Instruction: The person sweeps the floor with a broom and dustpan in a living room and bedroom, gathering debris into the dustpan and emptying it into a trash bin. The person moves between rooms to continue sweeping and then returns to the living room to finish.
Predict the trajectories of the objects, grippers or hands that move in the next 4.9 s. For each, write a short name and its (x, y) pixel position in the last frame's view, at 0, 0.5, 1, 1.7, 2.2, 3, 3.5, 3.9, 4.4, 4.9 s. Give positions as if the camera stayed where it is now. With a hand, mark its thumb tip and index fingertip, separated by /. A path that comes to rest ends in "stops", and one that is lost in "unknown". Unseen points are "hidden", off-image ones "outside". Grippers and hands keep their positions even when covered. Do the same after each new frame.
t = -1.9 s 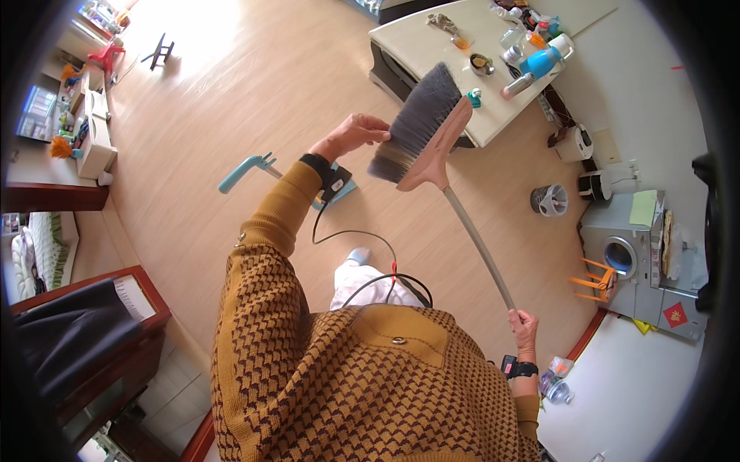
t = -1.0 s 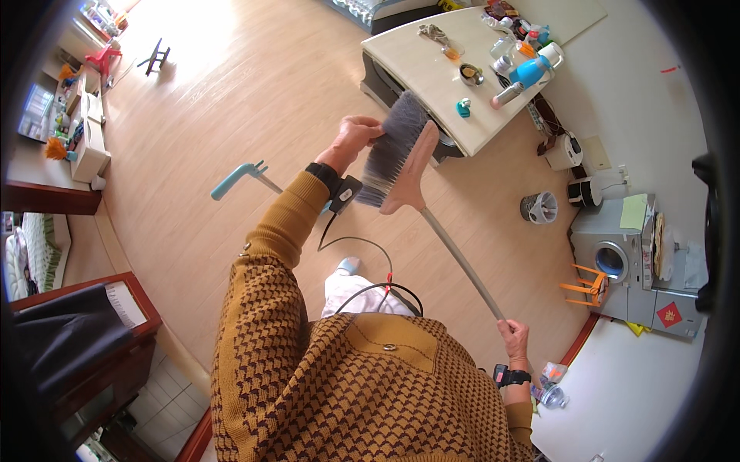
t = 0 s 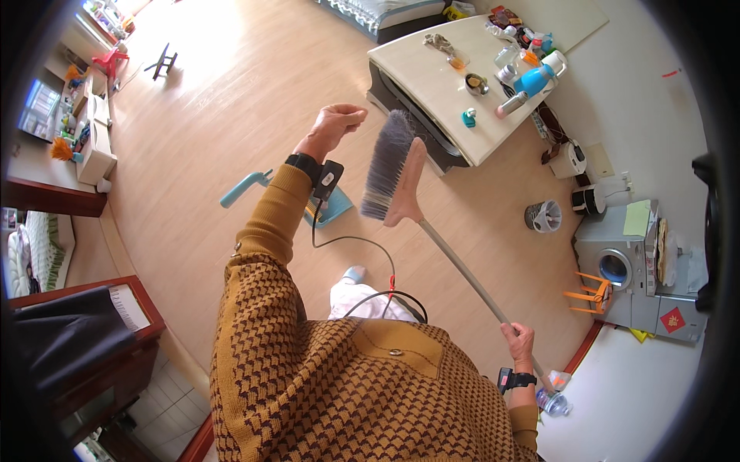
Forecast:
pink broom with gray bristles: (424, 225) (429, 228) (431, 211) (423, 214) (427, 219) (420, 219) (416, 226) (412, 220) (394, 199) (382, 208)
left hand: (364, 113)/(364, 113) (344, 97)/(345, 102) (313, 80)/(314, 77) (324, 150)/(326, 149) (325, 153)/(328, 153) (360, 164)/(360, 164) (341, 162)/(346, 149) (326, 151)/(323, 151) (336, 156)/(341, 123) (324, 156)/(320, 125)
right hand: (503, 325)/(511, 334) (507, 324)/(516, 333) (509, 317)/(518, 326) (506, 316)/(514, 325) (504, 322)/(512, 331) (503, 320)/(511, 327) (500, 321)/(510, 329) (496, 315)/(506, 327) (481, 297)/(492, 309) (475, 291)/(487, 303)

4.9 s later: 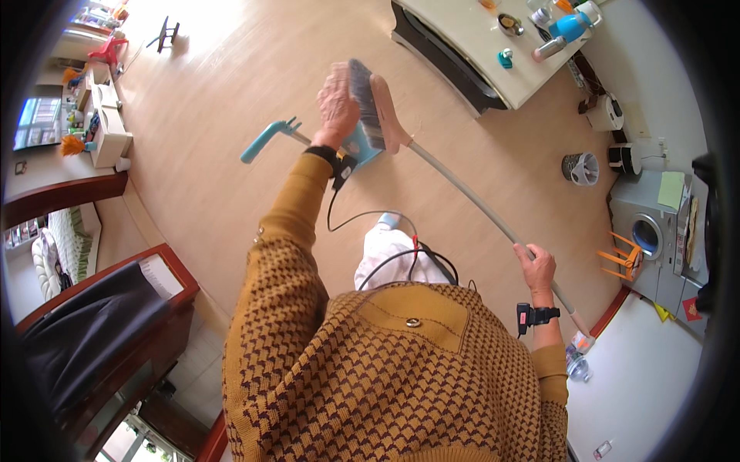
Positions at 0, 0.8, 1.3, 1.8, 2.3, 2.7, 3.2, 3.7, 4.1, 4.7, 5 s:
pink broom with gray bristles: (419, 150) (402, 130) (421, 126) (498, 180) (534, 164) (499, 159) (484, 131) (459, 106) (437, 112) (429, 116) (428, 114)
blue long-handled dustpan: (358, 146) (358, 146) (358, 146) (358, 146) (368, 137) (368, 135) (360, 130) (352, 127) (346, 128) stops
left hand: (351, 97)/(344, 64) (446, 165)/(451, 176) (452, 150)/(460, 159) (312, 101)/(295, 71) (262, 161)/(253, 158) (256, 152)/(253, 153) (256, 147)/(257, 146) (268, 143)/(269, 136) (270, 139)/(271, 135) (270, 136)/(273, 133) (278, 147)/(279, 145)
right hand: (517, 244)/(528, 258) (496, 229)/(505, 225) (517, 316)/(519, 315) (517, 265)/(518, 267) (528, 196)/(527, 201) (511, 219)/(512, 224) (499, 183)/(498, 190) (480, 155)/(479, 163) (491, 165)/(491, 171) (478, 163)/(480, 167) (497, 195)/(501, 193)

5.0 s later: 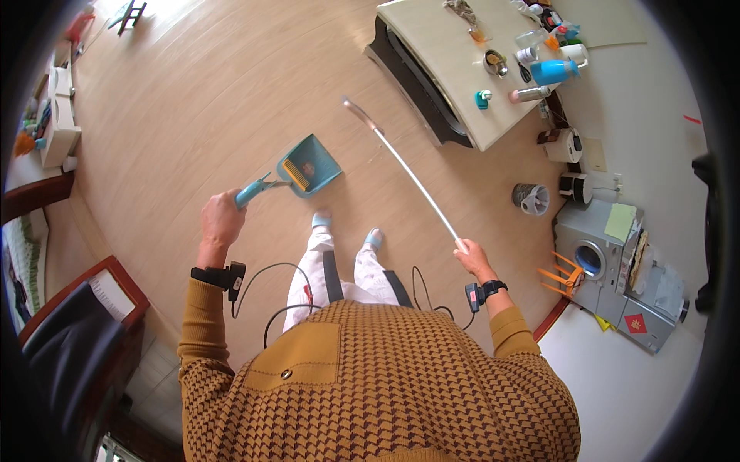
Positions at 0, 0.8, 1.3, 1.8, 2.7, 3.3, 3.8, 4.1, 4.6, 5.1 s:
pink broom with gray bristles: (398, 157) (376, 180) (373, 192) (413, 172) (422, 185) (398, 193) (411, 182) (374, 195) (365, 196) (383, 174)
blue long-handled dustpan: (308, 166) (270, 204) (285, 199) (303, 194) (350, 176) (348, 173) (338, 174) (327, 177) (315, 182) (295, 189)
left hand: (244, 201)/(244, 197) (215, 269)/(209, 266) (220, 264)/(214, 263) (246, 254)/(238, 248) (327, 197)/(315, 193) (347, 151)/(338, 144) (316, 180)/(310, 176) (293, 189)/(288, 185) (269, 207)/(267, 206) (238, 234)/(233, 231)
right hand: (456, 248)/(460, 244) (425, 234)/(428, 244) (437, 249)/(438, 251) (468, 234)/(468, 234) (463, 256)/(461, 247) (433, 261)/(431, 256) (438, 253)/(440, 244) (438, 271)/(438, 264) (428, 254)/(428, 253) (416, 230)/(418, 228)

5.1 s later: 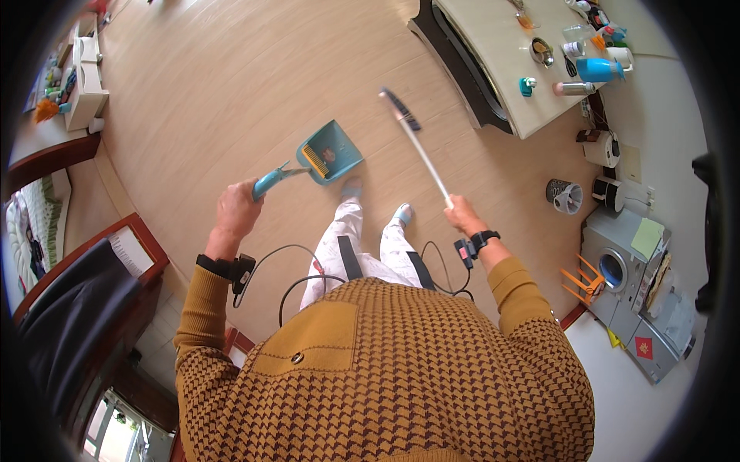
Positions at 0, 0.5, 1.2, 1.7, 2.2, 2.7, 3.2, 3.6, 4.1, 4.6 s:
pink broom with gray bristles: (420, 148) (397, 123) (359, 152) (452, 134) (413, 159) (401, 71) (379, 153) (426, 133) (378, 179) (475, 236)
blue long-handled dustpan: (327, 154) (312, 156) (295, 167) (321, 154) (293, 171) (282, 172) (292, 156) (305, 151) (324, 170) (333, 228)
left hand: (264, 193)/(259, 190) (258, 218)/(251, 218) (251, 233)/(247, 236) (265, 218)/(255, 223) (268, 214)/(266, 211) (264, 215)/(265, 212) (259, 211)/(257, 211) (261, 208)/(255, 212) (267, 213)/(257, 215) (247, 277)/(237, 282)
right hand: (448, 210)/(451, 208) (475, 198)/(474, 186) (437, 188)/(437, 185) (482, 213)/(485, 211) (460, 221)/(462, 222) (440, 123)/(445, 124) (469, 211)/(468, 204) (448, 200)/(448, 199) (454, 269)/(452, 256) (470, 304)/(472, 303)

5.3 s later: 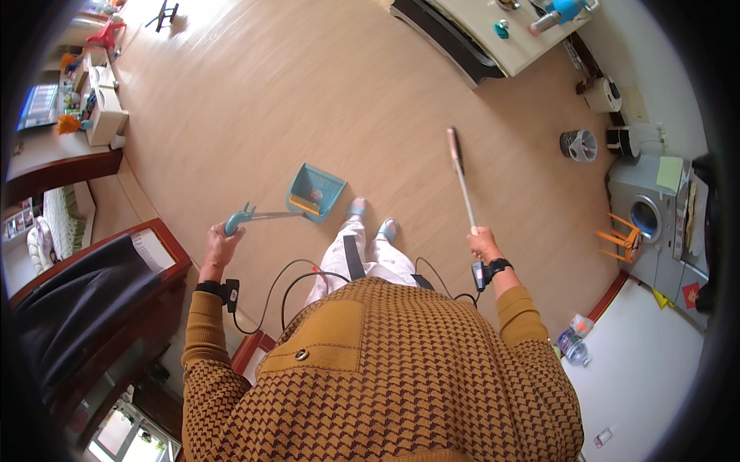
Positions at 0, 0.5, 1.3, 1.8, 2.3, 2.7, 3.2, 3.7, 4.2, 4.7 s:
pink broom with gray bristles: (462, 185) (356, 189) (320, 158) (303, 154) (290, 128) (312, 175) (311, 136) (278, 103) (246, 74) (245, 85)
blue long-handled dustpan: (313, 193) (288, 196) (257, 200) (255, 205) (247, 209) (251, 212) (249, 207) (233, 197) (231, 170) (229, 162)
left hand: (242, 229)/(235, 235) (242, 237)/(237, 241) (233, 250)/(233, 255) (239, 250)/(239, 254) (237, 252)/(237, 253) (240, 249)/(241, 252) (235, 248)/(235, 250) (225, 228)/(226, 231) (218, 229)/(220, 234) (216, 231)/(217, 237)
right hand: (473, 236)/(472, 239) (447, 227)/(446, 222) (385, 170)/(386, 170) (390, 156)/(391, 153) (344, 128)/(347, 129) (400, 166)/(402, 163) (405, 155)/(403, 148) (376, 114)/(374, 108) (300, 59)/(303, 59) (286, 71)/(290, 71)

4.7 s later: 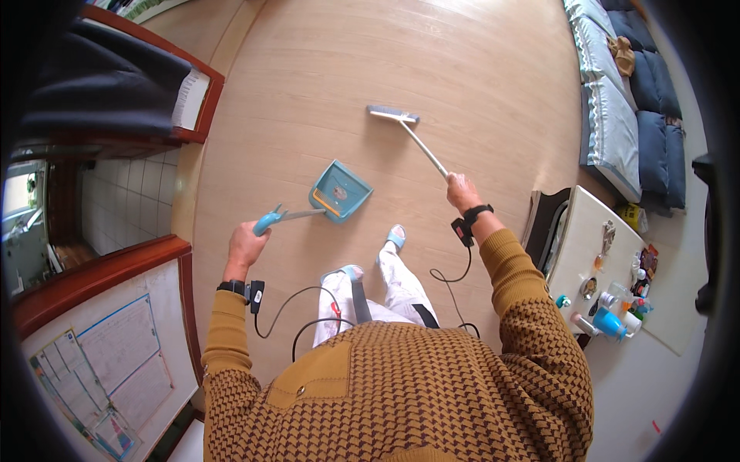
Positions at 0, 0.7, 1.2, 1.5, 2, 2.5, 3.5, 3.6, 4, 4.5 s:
pink broom with gray bristles: (417, 140) (385, 220) (400, 244) (400, 253) (396, 246) (385, 151) (370, 186) (371, 192) (383, 211) (444, 302)
blue long-handled dustpan: (339, 192) (315, 211) (293, 233) (299, 231) (314, 247) (292, 180) (305, 146) (309, 150) (329, 157) (445, 222)
left hand: (269, 229)/(263, 230) (285, 224)/(279, 225) (288, 226)/(309, 250) (299, 221)/(322, 243) (286, 221)/(286, 230) (273, 167)/(274, 181) (275, 171)/(283, 190) (278, 175)/(283, 190) (296, 204)/(293, 208) (335, 215)/(328, 226)
right hand: (451, 182)/(451, 183) (463, 285)/(462, 267) (452, 335)/(459, 318) (440, 351)/(450, 334) (437, 337)/(445, 321) (435, 218)/(439, 216) (439, 271)/(439, 256) (433, 282)/(435, 265) (418, 321)/(427, 307) (407, 396)/(418, 387)

